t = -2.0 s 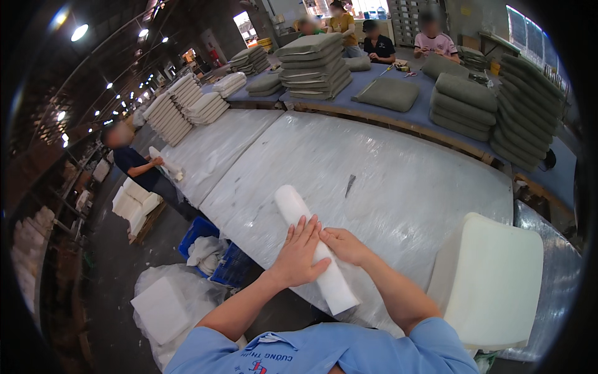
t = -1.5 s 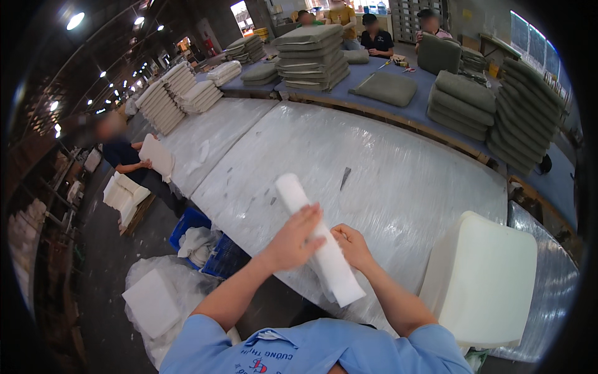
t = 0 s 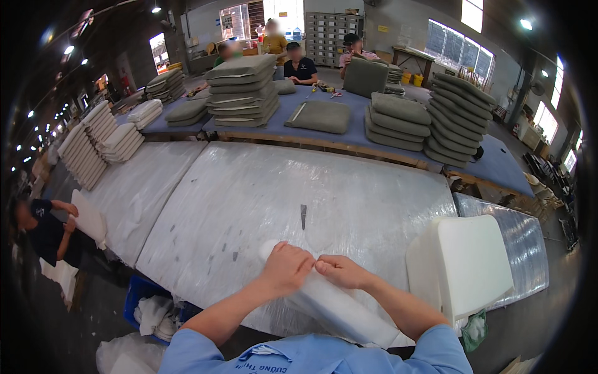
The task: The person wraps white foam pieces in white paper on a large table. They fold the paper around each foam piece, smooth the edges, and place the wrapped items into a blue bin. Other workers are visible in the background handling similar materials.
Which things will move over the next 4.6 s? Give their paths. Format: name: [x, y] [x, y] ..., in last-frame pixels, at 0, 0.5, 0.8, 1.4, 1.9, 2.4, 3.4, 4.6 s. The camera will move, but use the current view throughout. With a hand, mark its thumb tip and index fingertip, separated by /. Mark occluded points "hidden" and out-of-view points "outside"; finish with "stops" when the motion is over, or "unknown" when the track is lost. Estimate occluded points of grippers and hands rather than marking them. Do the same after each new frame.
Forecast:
white foam cushion with white wrapping: [329, 297] [331, 304] [322, 305] [326, 303] [324, 309] [325, 311] [335, 297] [315, 291]
left hand: [312, 262]/[310, 262] [298, 256]/[294, 258] [278, 236]/[291, 235] [284, 250]/[269, 227] [297, 274]/[269, 236] [295, 272]/[283, 238] [337, 280]/[331, 281] [303, 258]/[255, 244]
right hand: [319, 264]/[321, 273] [317, 274]/[319, 284] [322, 274]/[321, 282] [285, 252]/[290, 261] [278, 254]/[280, 266] [307, 272]/[307, 276] [388, 265]/[386, 268] [490, 313]/[493, 317]

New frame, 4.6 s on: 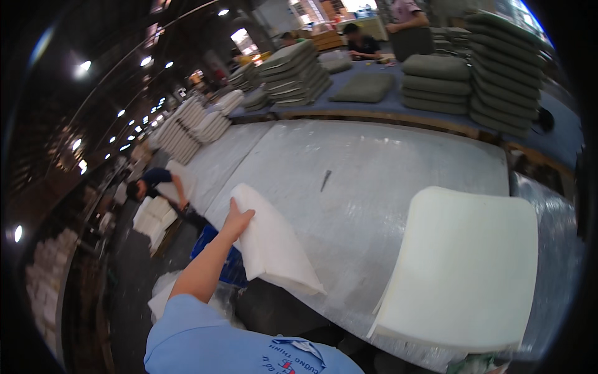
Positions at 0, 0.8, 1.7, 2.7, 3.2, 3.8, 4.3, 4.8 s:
white foam cushion with white wrapping: [273, 243] [265, 259] [263, 251] [273, 261] [281, 281] [299, 282] [264, 270] [249, 263]
left hand: [254, 210]/[231, 198] [235, 229]/[222, 214] [263, 223]/[269, 212] [263, 255]/[273, 233] [256, 252]/[262, 241] [256, 273]/[262, 252] [238, 267]/[242, 246] [250, 274]/[254, 252]
right hand: [504, 358]/[507, 364] [491, 345]/[497, 345] [358, 315]/[366, 309] [273, 293]/[290, 274] [298, 336]/[317, 324] [365, 307]/[370, 293] [283, 259]/[290, 247] [240, 273]/[243, 239]

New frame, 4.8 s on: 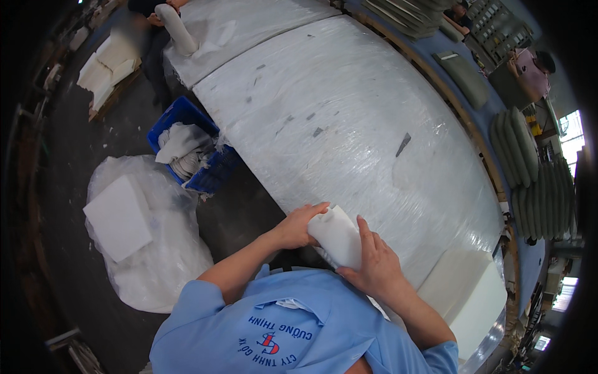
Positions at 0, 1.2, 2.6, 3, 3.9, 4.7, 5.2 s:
white foam cushion with white wrapping: [344, 243] [396, 247] [394, 277] [389, 265] [391, 250] [382, 237] [390, 247]
left hand: [322, 244]/[327, 204] [404, 263]/[426, 249] [416, 291]/[410, 283] [419, 287]/[415, 278] [376, 225]/[369, 214] [381, 206]/[366, 199] [406, 271]/[432, 242]
right hand: [345, 271]/[366, 217] [424, 286]/[451, 262] [426, 299]/[434, 300] [420, 292]/[430, 292] [397, 267]/[414, 261] [399, 248]/[412, 253] [393, 239]/[392, 234]

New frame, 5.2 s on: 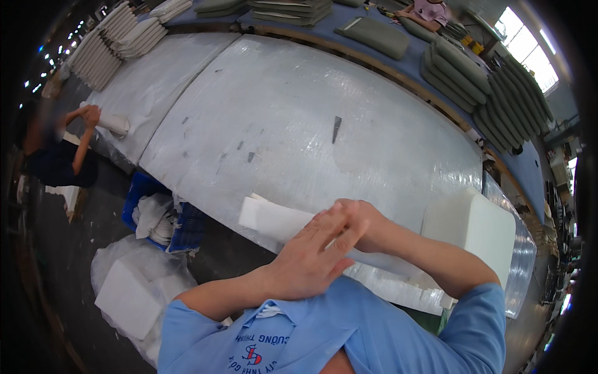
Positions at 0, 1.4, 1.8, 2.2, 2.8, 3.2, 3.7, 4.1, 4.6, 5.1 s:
white foam cushion with white wrapping: [322, 238] [352, 258] [350, 254] [348, 252] [351, 231] [354, 242] [343, 231] [332, 228] [336, 232] [358, 242]
left hand: [346, 256]/[353, 218] [388, 261]/[391, 226] [389, 256]/[381, 250] [389, 248]/[377, 252] [363, 264]/[351, 239] [390, 285]/[378, 249] [393, 287]/[392, 249] [391, 283]/[393, 253] [389, 284]/[393, 251] [387, 283]/[386, 253]
right hand: [329, 229]/[329, 223] [399, 252]/[392, 244] [398, 264]/[399, 257] [395, 244]/[390, 252] [393, 249]/[385, 257] [395, 263]/[385, 270] [383, 270]/[370, 268] [374, 263]/[364, 262] [380, 248]/[376, 257] [395, 279]/[389, 279]

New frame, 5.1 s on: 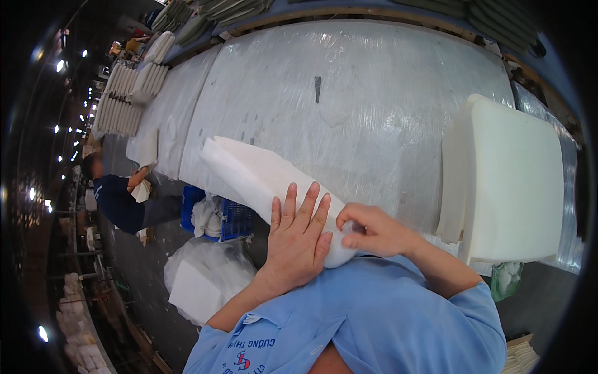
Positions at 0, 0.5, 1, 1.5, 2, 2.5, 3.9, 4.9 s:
white foam cushion with white wrapping: [276, 192] [279, 192] [281, 192] stops
left hand: [329, 234]/[325, 199] [340, 249]/[323, 200] [275, 216]/[252, 187] [289, 202]/[281, 168] [281, 198]/[283, 166] [233, 157]/[232, 135] [253, 134]/[254, 138] [250, 171]/[239, 146]
right hand: [343, 230]/[344, 231] [325, 209]/[330, 217] [317, 190]/[323, 206] [301, 196]/[311, 209] [299, 177]/[311, 191] [268, 151]/[277, 158] [253, 145]/[268, 154] [244, 132]/[250, 146]

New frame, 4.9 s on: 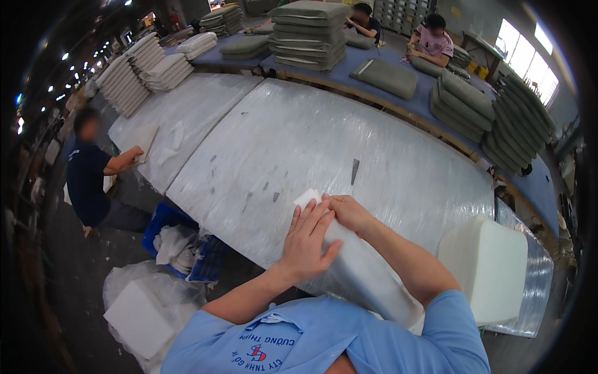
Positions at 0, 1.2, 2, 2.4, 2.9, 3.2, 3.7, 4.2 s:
left hand: [337, 241]/[332, 212] [335, 240]/[332, 211] [334, 241]/[331, 212] [337, 240]/[336, 209] [351, 253]/[358, 226] [353, 251]/[358, 221] [366, 262]/[369, 253] [367, 245]/[368, 242]
right hand: [322, 195]/[317, 210] [344, 221]/[342, 237] [349, 224]/[350, 239] [348, 225]/[343, 239] [353, 243]/[356, 251] [352, 239]/[351, 243] [373, 270]/[378, 272] [367, 259]/[367, 267]

